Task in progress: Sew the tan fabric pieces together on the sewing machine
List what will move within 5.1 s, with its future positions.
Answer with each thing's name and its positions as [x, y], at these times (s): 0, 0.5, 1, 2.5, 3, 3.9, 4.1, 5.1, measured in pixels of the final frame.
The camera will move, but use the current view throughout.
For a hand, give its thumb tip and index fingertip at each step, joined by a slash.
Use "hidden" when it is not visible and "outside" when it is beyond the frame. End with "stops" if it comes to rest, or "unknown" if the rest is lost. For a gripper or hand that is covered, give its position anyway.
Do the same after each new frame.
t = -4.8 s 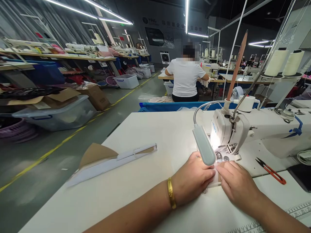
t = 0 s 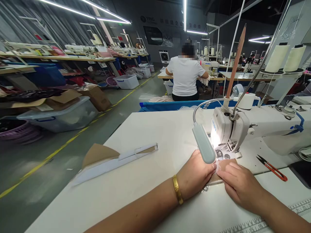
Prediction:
sheer tan fabric piece: [217, 168] [218, 167] [218, 168] [215, 164] [213, 161] [182, 114] hidden hidden
sheer tan fabric piece: hidden hidden hidden hidden hidden hidden [166, 192] [167, 183]
left hand: [215, 167]/[216, 174] [218, 169]/[218, 175] [214, 170]/[217, 177] [211, 160]/[213, 167] [210, 159]/[209, 163] [183, 142]/[182, 139] [166, 190]/[158, 189] [155, 187]/[158, 194]
right hand: [228, 178]/[217, 179] [228, 181]/[216, 180] [230, 179]/[222, 181] [226, 168]/[217, 165] [228, 166]/[223, 160] [229, 170]/[225, 166] [228, 171]/[224, 167] [168, 176]/[177, 168]

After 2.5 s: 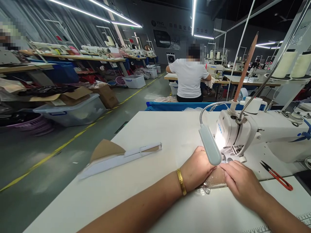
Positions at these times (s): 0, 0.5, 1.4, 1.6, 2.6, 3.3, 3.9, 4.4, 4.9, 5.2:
sheer tan fabric piece: [218, 167] [217, 163] [188, 115] hidden hidden hidden hidden hidden hidden hidden
sheer tan fabric piece: hidden hidden hidden [168, 192] [170, 183] [205, 189] [225, 175] [226, 175] [224, 188] [242, 220]
left hand: [214, 162]/[216, 170] [213, 161]/[212, 165] [188, 142]/[187, 140] [169, 190]/[161, 188] [159, 185]/[160, 192] [196, 201]/[202, 177] [216, 173]/[210, 180] [215, 172]/[209, 181] [223, 176]/[224, 188] outside/[240, 216]
right hand: [229, 171]/[219, 168] [231, 170]/[226, 163] [232, 174]/[227, 169] [231, 175]/[226, 171] [172, 175]/[180, 169] [214, 201]/[214, 195] [240, 166]/[240, 177] [242, 164]/[240, 175] [245, 203]/[234, 193] [253, 214]/[230, 194]

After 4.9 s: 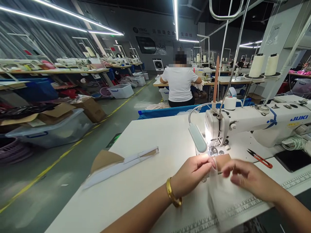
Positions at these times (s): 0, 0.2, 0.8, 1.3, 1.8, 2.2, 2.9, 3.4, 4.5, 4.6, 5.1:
sheer tan fabric piece: [214, 173] [225, 192] [218, 163] [206, 168] [205, 167] [205, 167] [207, 167] [208, 167] [209, 167] stops
left hand: [212, 164]/[214, 174] [230, 198]/[224, 189] [208, 166]/[208, 172] [210, 157]/[205, 166] [203, 165]/[200, 163] [201, 161]/[200, 156] [205, 161]/[209, 164] [204, 159]/[210, 158] [208, 166]/[212, 167] [208, 167]/[212, 168] [210, 168]/[209, 163]
right hand: [228, 180]/[222, 176] [231, 183]/[219, 177] [225, 155]/[229, 160] [222, 180]/[218, 177] [218, 189]/[221, 197] [221, 187]/[222, 196] [220, 185]/[222, 194] [220, 186]/[223, 195] [220, 186]/[223, 192] [220, 178]/[219, 183] [219, 169]/[213, 172]

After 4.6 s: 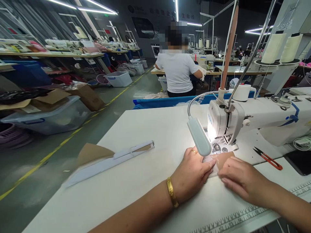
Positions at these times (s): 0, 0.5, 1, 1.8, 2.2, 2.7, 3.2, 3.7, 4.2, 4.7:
left hand: [210, 166]/[214, 167] [212, 167]/[211, 162] [211, 164]/[210, 160] [210, 164]/[209, 162] [209, 163]/[210, 163] [210, 166]/[212, 167] [211, 167]/[213, 172] [211, 167]/[213, 174] [210, 159]/[211, 164] [209, 163]/[211, 172]
right hand: [223, 180]/[222, 186] [223, 169]/[215, 171] [223, 168]/[214, 167] [223, 167]/[214, 167] [222, 166]/[216, 170] [221, 164]/[215, 165] [224, 167]/[215, 170] [223, 166]/[215, 170] [223, 161]/[216, 162] [225, 167]/[216, 170]

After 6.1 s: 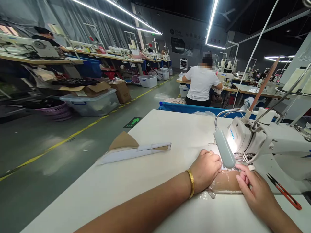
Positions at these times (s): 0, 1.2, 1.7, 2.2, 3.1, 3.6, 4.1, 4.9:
sheer tan fabric piece: hidden [175, 185] [218, 180] [228, 181] [229, 179] [236, 179] [220, 180] [221, 181]
left hand: [220, 168]/[218, 171] [175, 175]/[171, 183] [211, 180]/[211, 182] [216, 179]/[215, 180] [217, 170]/[210, 180] [223, 207]/[225, 194] [229, 170]/[221, 181] [217, 170]/[221, 176]
right hand: [239, 177]/[234, 168] [236, 185]/[231, 182] [226, 186]/[223, 171] [236, 180]/[233, 177] [243, 169]/[250, 180] [254, 185]/[256, 192] [252, 198]/[245, 190] [236, 221]/outside

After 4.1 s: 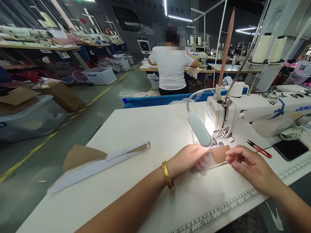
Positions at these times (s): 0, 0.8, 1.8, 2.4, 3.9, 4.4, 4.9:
left hand: [212, 148]/[208, 160] [202, 152]/[207, 156] [200, 158]/[210, 160] [206, 153]/[211, 157] [209, 159]/[214, 160] stops
right hand: [233, 166]/[226, 161] [224, 186]/[225, 195] [224, 190]/[226, 199] [222, 191]/[224, 196] [220, 185]/[222, 193] [221, 165]/[215, 167] [221, 162]/[212, 164]

